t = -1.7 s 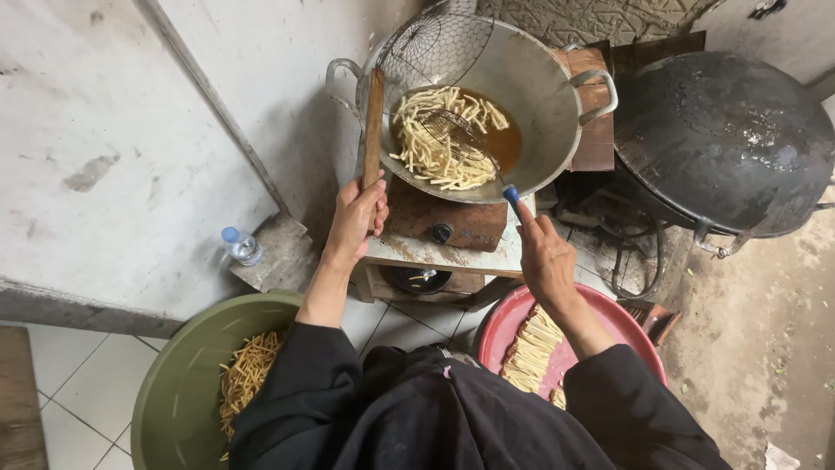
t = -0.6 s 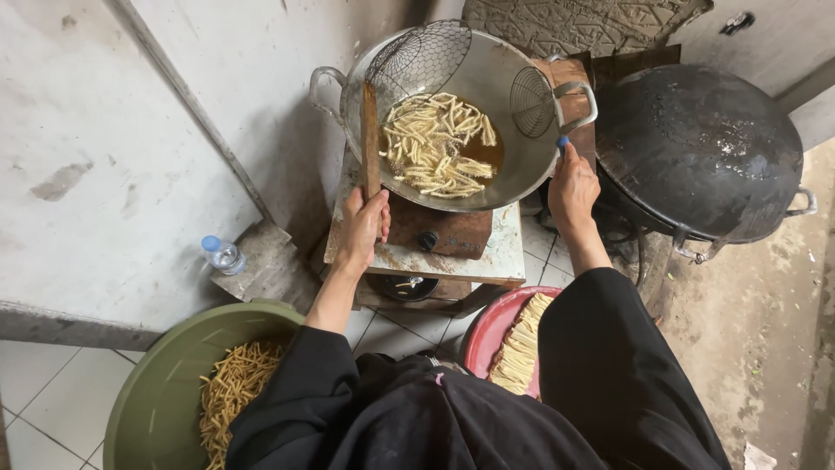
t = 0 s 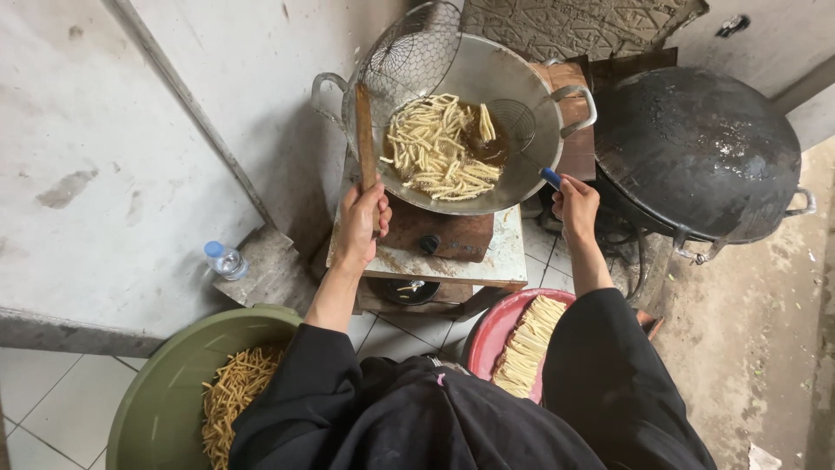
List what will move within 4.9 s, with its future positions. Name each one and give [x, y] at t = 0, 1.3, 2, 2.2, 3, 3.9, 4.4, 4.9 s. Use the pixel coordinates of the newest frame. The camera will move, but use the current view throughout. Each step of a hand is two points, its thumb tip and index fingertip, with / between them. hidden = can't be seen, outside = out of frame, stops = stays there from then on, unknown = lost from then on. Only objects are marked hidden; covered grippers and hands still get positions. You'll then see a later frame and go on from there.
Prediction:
large wire strainer with wooden handle: [385, 81] [407, 114] [402, 112] [403, 110] [397, 106] [381, 110] [376, 107] [374, 101]
small wire skimmer with blue handle: [522, 146] [465, 139] [460, 139] [464, 132] [450, 134] [438, 135] [436, 127] [433, 124]
left hand: [382, 181]/[382, 187] [379, 189]/[395, 186] [377, 187]/[391, 184] [380, 188]/[392, 186] [371, 186]/[386, 181] [369, 187]/[382, 182] [360, 185]/[372, 181] [357, 184]/[371, 179]
right hand: [564, 180]/[562, 174] [513, 204]/[507, 181] [509, 204]/[499, 183] [515, 189]/[508, 168] [498, 198]/[496, 175] [469, 191]/[471, 169] [478, 189]/[474, 168] [475, 189]/[472, 166]

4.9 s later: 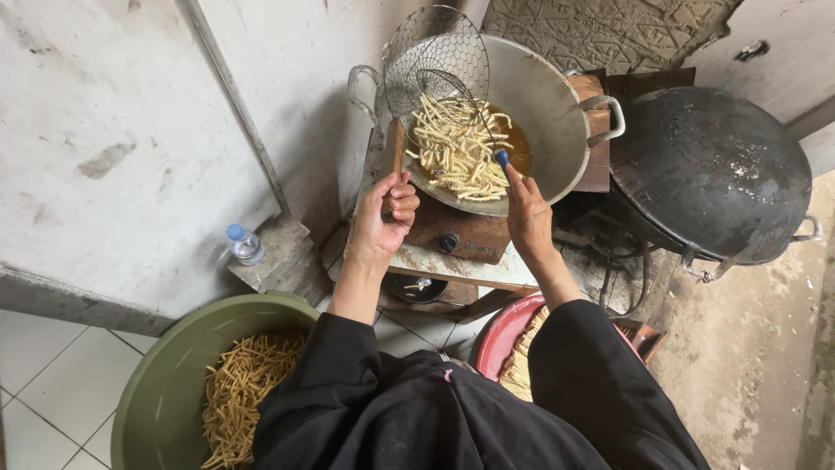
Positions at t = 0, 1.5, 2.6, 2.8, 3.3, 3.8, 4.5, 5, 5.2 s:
large wire strainer with wooden handle: [420, 95] [475, 89] [438, 82] [437, 90] [437, 101] [434, 108] [415, 101] [421, 105] [425, 105]
small wire skimmer with blue handle: [471, 123] [525, 120] [495, 150] [498, 140] [499, 153] [520, 173] [497, 163] [491, 159] [492, 158]
left hand: [395, 176]/[409, 172] [444, 202]/[438, 205] [417, 180]/[413, 183] [411, 186]/[410, 191] [392, 213]/[391, 214] [386, 232]/[387, 231] [388, 217]/[389, 212] stops
right hand: [508, 190]/[507, 167] [548, 189]/[550, 166] [542, 161]/[537, 157] [545, 170]/[541, 159] [557, 213]/[547, 191] [585, 238]/[578, 217] [540, 216]/[534, 195] [534, 209]/[531, 188] [538, 216]/[532, 194]

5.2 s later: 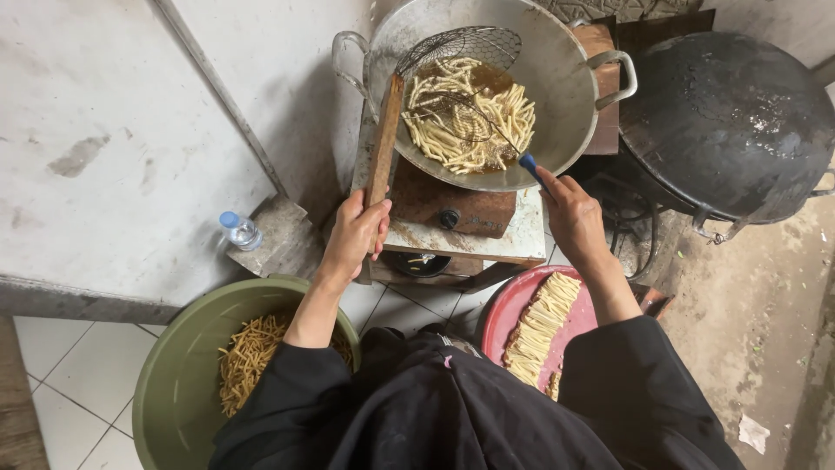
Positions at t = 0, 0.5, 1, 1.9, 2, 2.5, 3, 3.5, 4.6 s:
large wire strainer with wooden handle: [416, 78] [422, 80] [419, 89] [417, 82] [416, 81] [414, 79] [414, 79] [436, 91] [421, 92]
small wire skimmer with blue handle: [493, 132] [492, 145] [489, 140] [493, 136] [495, 131] [483, 141] [485, 141] [487, 158] [515, 152]
right hand: [543, 193]/[537, 170] [543, 209]/[536, 186] [537, 204]/[529, 184] [530, 185]/[534, 168] [543, 182]/[545, 165] [528, 195]/[528, 175] [529, 192]/[531, 177] [532, 219]/[530, 199] [572, 213]/[573, 194]

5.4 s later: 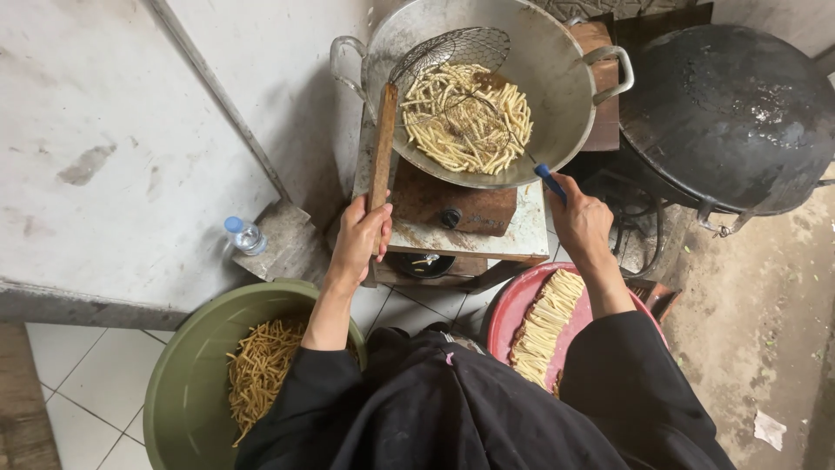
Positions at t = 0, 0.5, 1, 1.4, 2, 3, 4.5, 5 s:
large wire strainer with wooden handle: [412, 86] [410, 82] [410, 86] [402, 78] [390, 60] [423, 91] [425, 106] [425, 106]
small wire skimmer with blue handle: [506, 136] [491, 140] [484, 154] [490, 124] [479, 124] [478, 165] [488, 147] [488, 150]
left hand: [389, 205]/[390, 196] [391, 206]/[393, 197] [390, 211]/[393, 201] [385, 208]/[387, 198] [389, 189]/[389, 183] [389, 214]/[395, 202] stops
right hand: [549, 195]/[554, 180] [531, 191]/[533, 175] [528, 214]/[526, 193] [528, 191]/[530, 167] [519, 166]/[519, 153] [528, 230]/[521, 209] [542, 208]/[541, 186] [541, 213]/[541, 191]

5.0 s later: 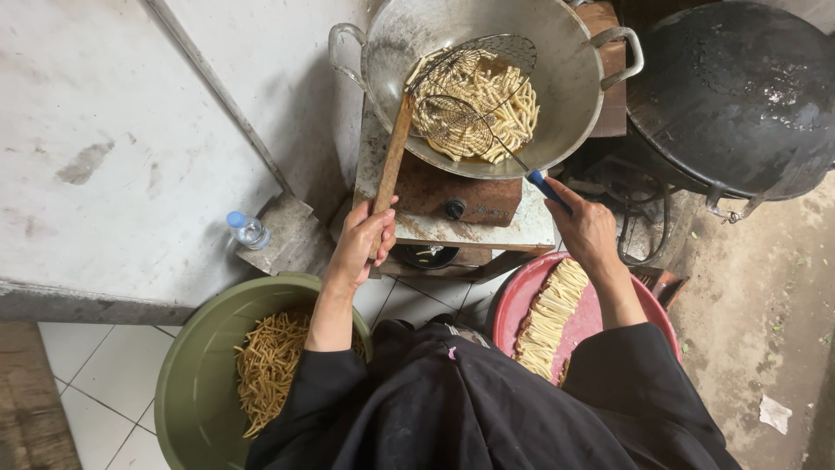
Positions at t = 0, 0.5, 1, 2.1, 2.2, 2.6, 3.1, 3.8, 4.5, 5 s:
large wire strainer with wooden handle: [428, 94] [425, 90] [423, 90] [417, 85] [417, 85] [414, 79] [432, 72] [428, 72] [410, 63] [404, 56]
small wire skimmer with blue handle: [493, 138] [485, 139] [501, 147] [495, 134] [486, 142] [483, 137] [491, 151] [517, 145] [490, 123] [479, 120]
left hand: [392, 211]/[398, 201] [390, 209]/[398, 199] [390, 209]/[396, 199] [382, 209]/[389, 197] [382, 208]/[390, 196] [381, 203]/[388, 192] [371, 202]/[382, 190] [387, 196]/[391, 186] [376, 191]/[382, 180] [375, 184]/[379, 174]
right hand: [548, 203]/[548, 180] [535, 205]/[536, 182] [571, 203]/[562, 178] [556, 191]/[553, 168] [543, 197]/[542, 173] [538, 195]/[534, 170] [555, 205]/[547, 182] [579, 202]/[575, 177] [540, 180]/[536, 156] [525, 173]/[521, 150]

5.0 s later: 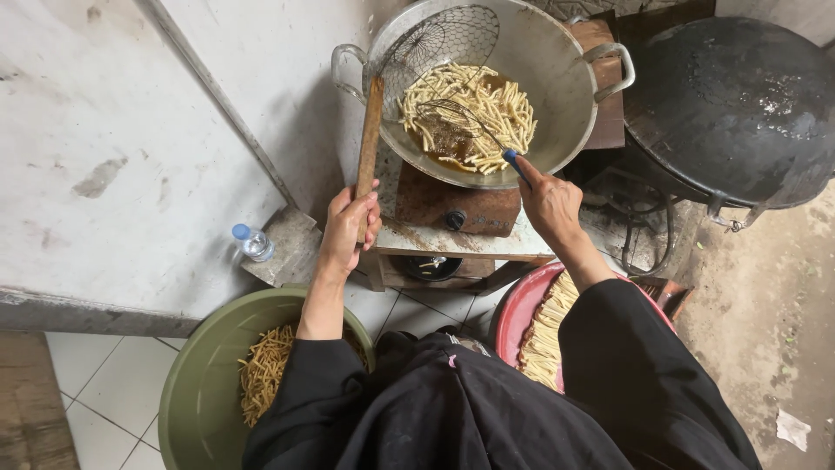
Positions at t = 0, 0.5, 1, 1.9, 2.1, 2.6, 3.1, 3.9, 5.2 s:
large wire strainer with wooden handle: [402, 72] [402, 72] [401, 72] [396, 71] [396, 71] [398, 71] [397, 71] [400, 70] [411, 55]
small wire skimmer with blue handle: [476, 132] [478, 128] [486, 127] [466, 133] [468, 136] [471, 131] [467, 134] [476, 140] [568, 99]
left hand: [375, 194]/[379, 184] [375, 190]/[380, 181] [374, 192]/[379, 183] [373, 191]/[378, 181] [373, 191]/[379, 181] [373, 190]/[378, 181] [374, 192]/[379, 182] [376, 190]/[382, 181] [391, 176]/[394, 166]
right hand: [523, 182]/[517, 160] [532, 168]/[530, 151] [531, 174]/[530, 156] [516, 175]/[515, 157] [525, 180]/[521, 160] [523, 176]/[522, 159] [515, 178]/[514, 163] [517, 185]/[517, 165] [590, 147]/[598, 136]

